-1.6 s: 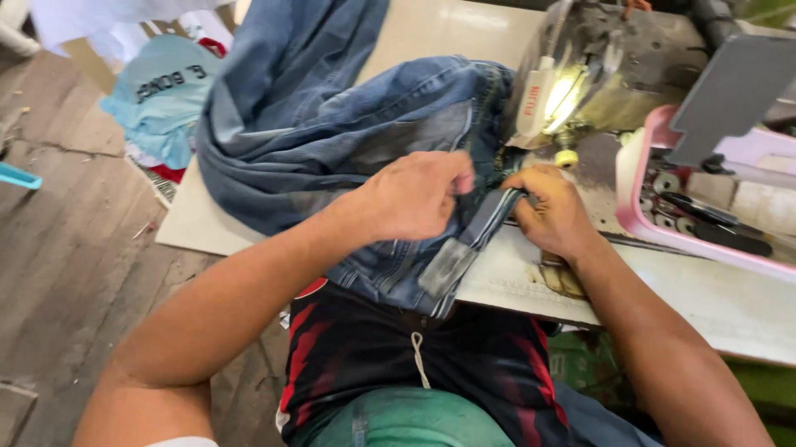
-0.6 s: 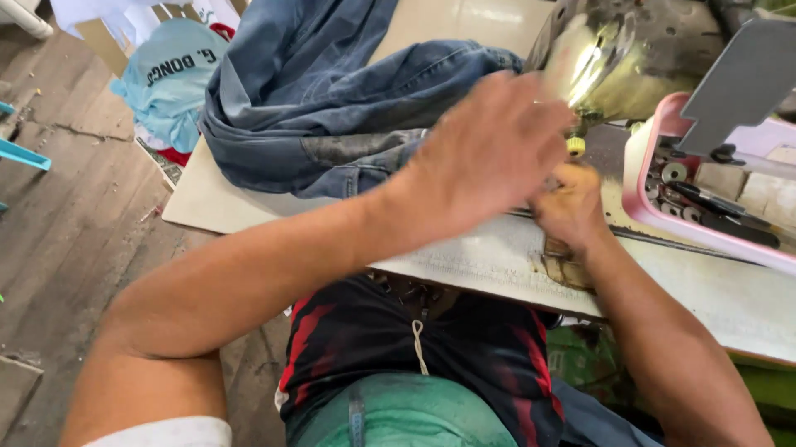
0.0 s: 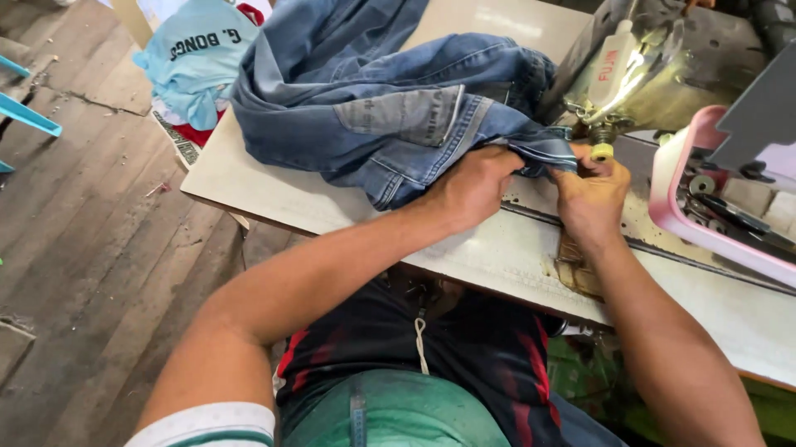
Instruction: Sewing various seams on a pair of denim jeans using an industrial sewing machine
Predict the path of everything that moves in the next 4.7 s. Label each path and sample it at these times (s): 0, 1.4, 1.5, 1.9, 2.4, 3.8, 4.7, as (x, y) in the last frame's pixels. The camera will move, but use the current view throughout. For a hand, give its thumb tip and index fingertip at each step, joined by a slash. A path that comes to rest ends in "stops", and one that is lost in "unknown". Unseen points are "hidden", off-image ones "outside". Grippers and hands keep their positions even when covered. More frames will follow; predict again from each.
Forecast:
blue denim jeans: (373, 89) (370, 97) (370, 98) (365, 96) (367, 99) (370, 102) (375, 112)
left hand: (515, 175)/(521, 173) (532, 177)/(537, 178) (528, 181)/(534, 180) (529, 166)/(556, 168) (504, 171)/(547, 160) (519, 164)/(534, 168) (525, 219)/(521, 225)
right hand: (545, 156)/(552, 152) (538, 156)/(535, 157) (538, 159)/(534, 159) (549, 156)/(545, 157) (543, 160)/(544, 148) (515, 163)/(526, 162) (516, 204)/(529, 204)

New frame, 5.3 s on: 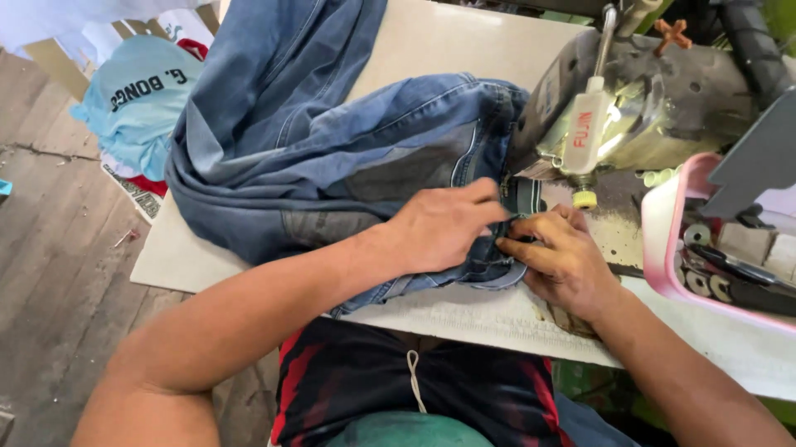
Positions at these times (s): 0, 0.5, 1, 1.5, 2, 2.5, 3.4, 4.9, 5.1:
blue denim jeans: (338, 159) (336, 157) (335, 159) (335, 160) (334, 159) (336, 149) (338, 150) (342, 141) (336, 143)
left hand: (483, 235)/(503, 223) (478, 221)/(477, 226) (475, 231)/(482, 231) (479, 226)/(478, 230) (479, 218)/(473, 224) (484, 198)/(481, 207) (485, 197)/(490, 205) (433, 258)/(443, 248) (442, 239)/(431, 257)
right hand: (517, 261)/(503, 246) (511, 256)/(500, 247) (511, 249)/(495, 243) (512, 247)/(497, 243) (509, 239)/(498, 234) (516, 232)/(501, 225) (514, 226)/(503, 221) (498, 240)/(503, 224) (501, 237)/(506, 233)

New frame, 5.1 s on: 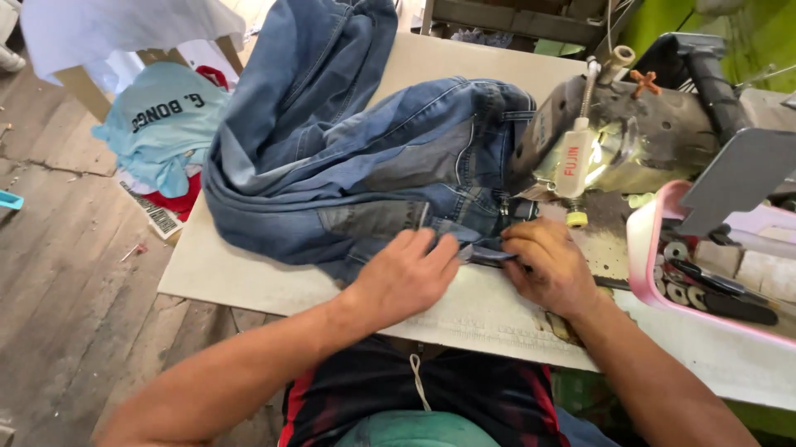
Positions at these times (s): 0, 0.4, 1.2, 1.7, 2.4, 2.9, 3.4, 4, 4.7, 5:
blue denim jeans: (354, 168) (363, 189) (366, 188) (371, 186) (370, 184) (375, 200) (355, 186) (362, 170) (369, 171) (371, 179)
left hand: (450, 254)/(440, 270) (513, 350)/(531, 334) (501, 297)/(498, 285) (512, 299)/(505, 295) (532, 270)/(538, 269) (533, 398)/(537, 382) (495, 253)/(493, 250) (490, 234)/(501, 225) (456, 258)/(468, 246) (459, 278)/(472, 266)
right hand: (502, 252)/(507, 249) (509, 279)/(507, 255) (528, 252)/(511, 237) (519, 255)/(520, 232) (515, 257)/(528, 241) (519, 266)/(526, 235) (539, 245)/(526, 229) (533, 235)/(533, 227) (529, 251)/(531, 238) (518, 281)/(517, 267)

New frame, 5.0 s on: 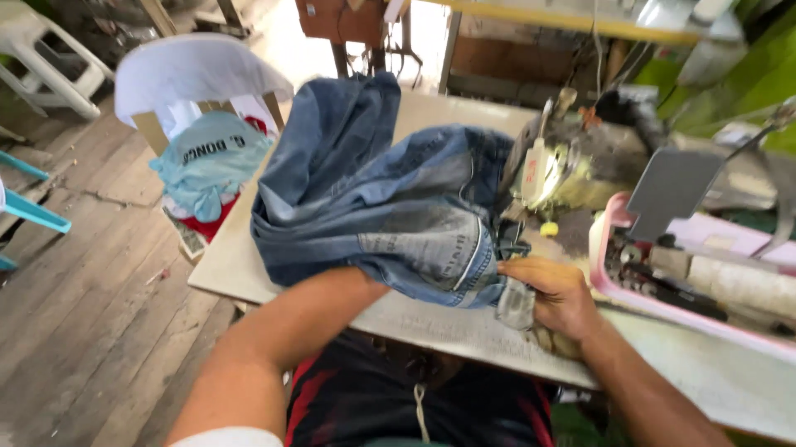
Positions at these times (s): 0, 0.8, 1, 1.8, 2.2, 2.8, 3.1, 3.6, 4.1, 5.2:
blue denim jeans: (379, 199) (378, 215) (374, 212) (368, 207) (366, 213) stops
left hand: (456, 297)/(469, 288) (446, 366)/(459, 358) (439, 376)/(453, 369) (429, 399)/(448, 387) (450, 384)/(472, 377) (481, 351)/(467, 360) (474, 360)/(471, 357) (474, 278)/(476, 279) (481, 264)/(481, 269) (479, 265)/(471, 264)
right hand: (500, 285)/(499, 272) (520, 291)/(500, 274) (517, 283)/(502, 273) (512, 274)/(498, 267) (505, 273)/(492, 278) (502, 302)/(490, 290) (497, 292)/(488, 294) (496, 293)/(490, 294) (497, 289)/(492, 290) (496, 295)/(488, 270)

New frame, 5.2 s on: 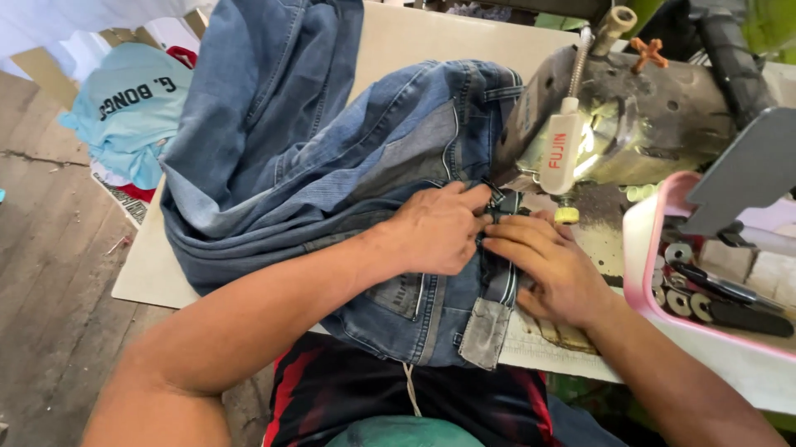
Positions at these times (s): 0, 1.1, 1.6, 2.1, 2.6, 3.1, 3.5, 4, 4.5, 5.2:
blue denim jeans: (336, 192) (335, 191) (335, 189) (335, 188) (339, 184) (340, 178) (344, 172) (339, 171) stops
left hand: (478, 243)/(467, 239) (472, 236)/(477, 203) (475, 239)/(488, 182) (474, 236)/(482, 184) (480, 227)/(482, 185) (480, 218)/(482, 178) (478, 207)/(485, 166) (470, 228)/(468, 227) (466, 227)/(474, 221) (467, 226)/(473, 217)
right hand: (502, 291)/(490, 254) (510, 269)/(483, 259) (511, 265)/(481, 257) (510, 263)/(483, 258) (509, 255)/(488, 253) (507, 249)/(489, 244) (505, 247)/(491, 236) (512, 256)/(488, 250) (507, 258)/(488, 249) (509, 244)/(488, 242)

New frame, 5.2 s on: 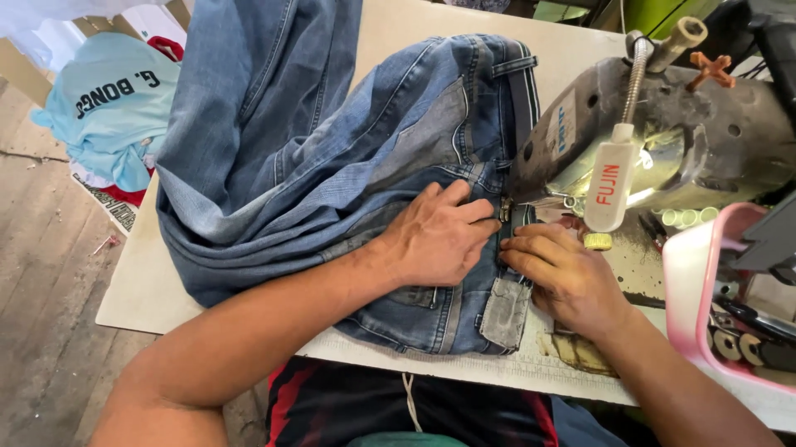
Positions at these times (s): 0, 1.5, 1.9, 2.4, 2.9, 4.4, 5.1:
blue denim jeans: (338, 176) (355, 180) (347, 161) (344, 173) (352, 185) (346, 191) (346, 193)
left hand: (480, 241)/(486, 231) (561, 328)/(564, 328) (587, 284)/(572, 289) (570, 335)/(566, 339) (512, 370)/(502, 369) (489, 266)/(490, 264) (484, 268)/(510, 248)
right hand: (526, 260)/(503, 258) (518, 278)/(518, 255) (528, 232)/(531, 221) (523, 236)/(521, 223) (523, 303)/(511, 295) (516, 310)/(508, 300) (521, 295)/(506, 282)

